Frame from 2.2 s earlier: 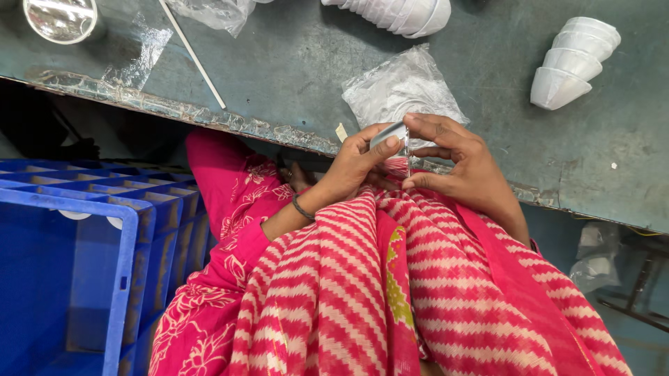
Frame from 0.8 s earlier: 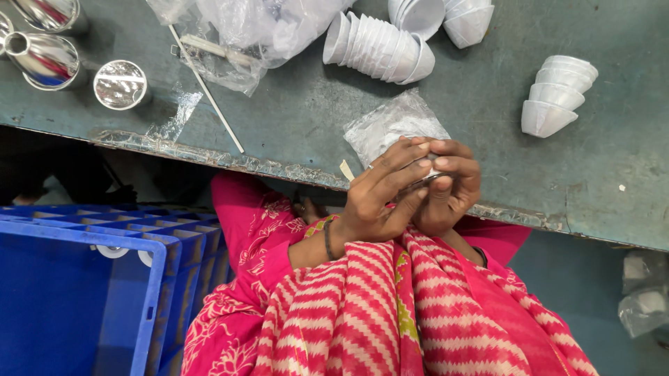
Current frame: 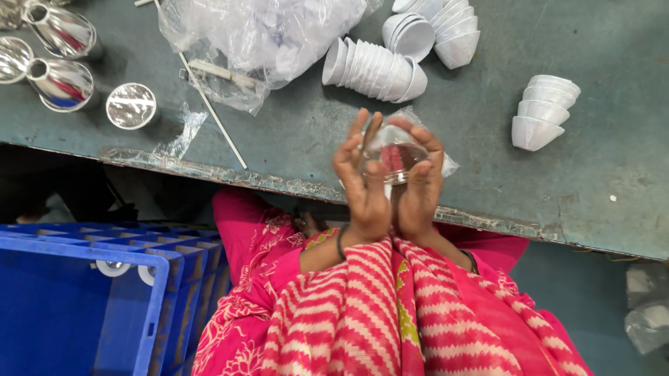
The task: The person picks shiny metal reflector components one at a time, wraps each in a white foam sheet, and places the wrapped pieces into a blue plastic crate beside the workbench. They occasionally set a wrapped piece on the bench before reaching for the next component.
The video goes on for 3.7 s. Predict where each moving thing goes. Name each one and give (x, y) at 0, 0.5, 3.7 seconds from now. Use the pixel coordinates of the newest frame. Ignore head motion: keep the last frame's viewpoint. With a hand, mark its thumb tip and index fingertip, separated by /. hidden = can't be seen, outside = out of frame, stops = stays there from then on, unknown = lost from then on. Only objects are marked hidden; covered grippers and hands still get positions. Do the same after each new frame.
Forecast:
shiny metal reflector with clear lens: (394, 160) (416, 196) hidden
small plastic bag of clear lenses: (410, 141) (410, 141) (399, 155)
left hand: (375, 168)/(363, 140) (428, 205)/(423, 186) (216, 119)/(174, 101)
right hand: (428, 167)/(416, 133) (438, 217)/(436, 186) (462, 169)/(468, 160)

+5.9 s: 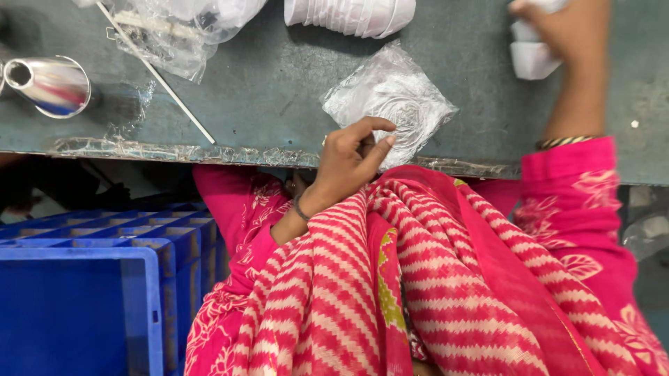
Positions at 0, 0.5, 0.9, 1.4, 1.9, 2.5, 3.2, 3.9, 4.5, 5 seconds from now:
white wrapping sheet: hidden hidden (426, 22) (424, 50) (417, 83) (390, 88) (385, 88) (376, 88) (381, 104) (265, 85)
left hand: (389, 139)/(390, 127) (444, 62)/(441, 51) (425, 38)/(424, 39) (410, 17)/(402, 21) (439, 118)/(442, 56) (367, 55)/(393, 61) (363, 72)/(380, 67) (337, 73)/(348, 83) (349, 74)/(348, 95) (240, 81)/(222, 81)

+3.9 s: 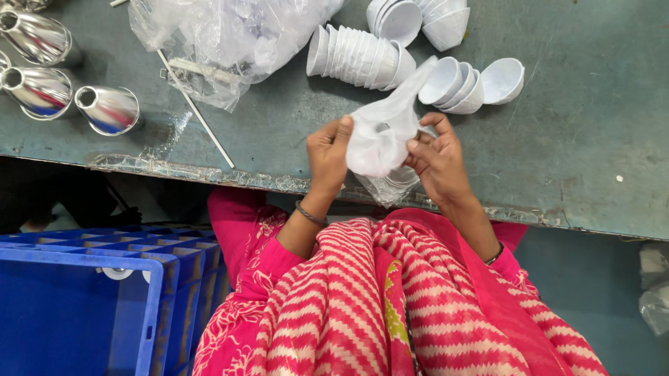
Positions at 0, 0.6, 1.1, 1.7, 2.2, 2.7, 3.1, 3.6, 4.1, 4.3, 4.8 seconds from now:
shiny metal reflector: hidden hidden (407, 112) (375, 127) (369, 130) (369, 130) (369, 130) (365, 116) (388, 143) (380, 130) (378, 166)
clear round lens: hidden hidden hidden hidden hidden hidden hidden (402, 145) (402, 144) (403, 143) (416, 147)
white wrapping sheet: (382, 134) (385, 147) (283, 125) (203, 64) hidden hidden hidden hidden hidden hidden hidden
large plastic bag of white wrappers: (230, 40) (230, 40) (230, 40) (230, 40) (248, 53) (252, 46) (254, 70) stops
left hand: (347, 118)/(357, 128) (358, 120)/(357, 138) (262, 120)/(247, 119) (210, 74)/(188, 72) (316, 57)/(317, 50) (334, 34)/(328, 23) (248, 47)/(246, 46) (369, 125)/(366, 115) (352, 104)/(383, 108) (341, 98)/(379, 98) (351, 151)/(359, 141)
right hand: (408, 148)/(419, 128) (409, 150)/(408, 126) (423, 110)/(421, 90) (393, 116)/(392, 94) (304, 39)/(294, 26) (333, 87)/(333, 46) (424, 123)/(421, 115) (398, 170)/(393, 129) (395, 162)/(389, 131) (396, 162)/(395, 125) (428, 172)/(433, 119)

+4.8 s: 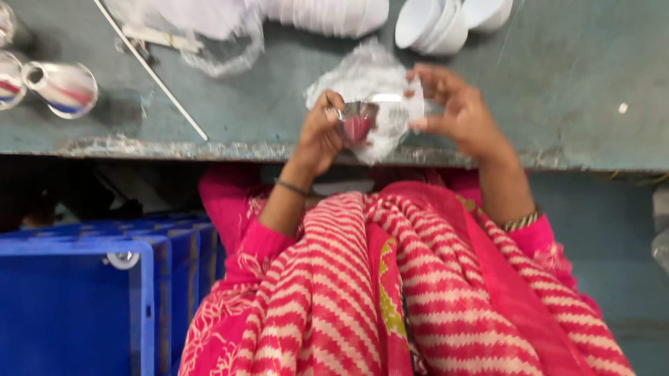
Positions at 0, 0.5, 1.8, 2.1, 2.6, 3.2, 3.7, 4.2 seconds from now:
shiny metal reflector: (356, 121) (349, 107) (350, 109) (350, 110) (359, 117) (360, 118) (363, 116) (371, 120)
clear round lens: (402, 101) (400, 123) (409, 111) (396, 115) (397, 121) (396, 125) (396, 127) (390, 128)
left hand: (334, 114)/(343, 103) (335, 119)/(361, 85) (384, 138)/(374, 87) (379, 134)/(377, 90) (390, 143)/(390, 94) (390, 145)/(388, 99) (390, 143)/(392, 97) (386, 133)/(386, 97)
right hand: (417, 128)/(419, 68) (408, 156)/(402, 91) (411, 145)/(418, 73) (403, 157)/(406, 79) (398, 164)/(393, 92) (398, 165)/(390, 98) (395, 166)/(390, 99) (382, 160)/(373, 124)

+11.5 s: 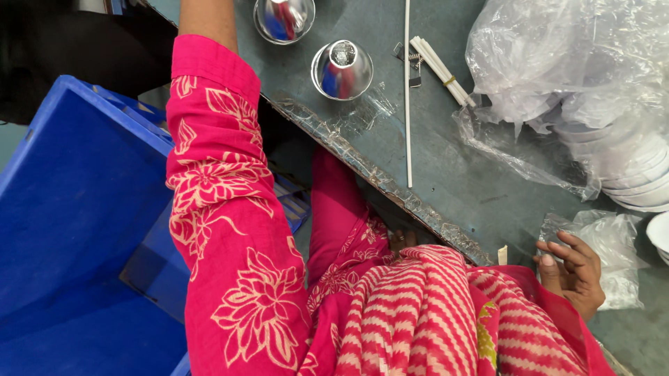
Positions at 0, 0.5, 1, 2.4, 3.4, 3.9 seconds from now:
white-wrapped reflector cup: hidden outside outside (623, 254) (537, 254) (599, 242)
right hand: (545, 254)/(553, 247) (536, 266)/(545, 257) (542, 286)/(547, 280) (566, 269)/(606, 262) (602, 255)/(583, 253) (604, 242)/(616, 245)

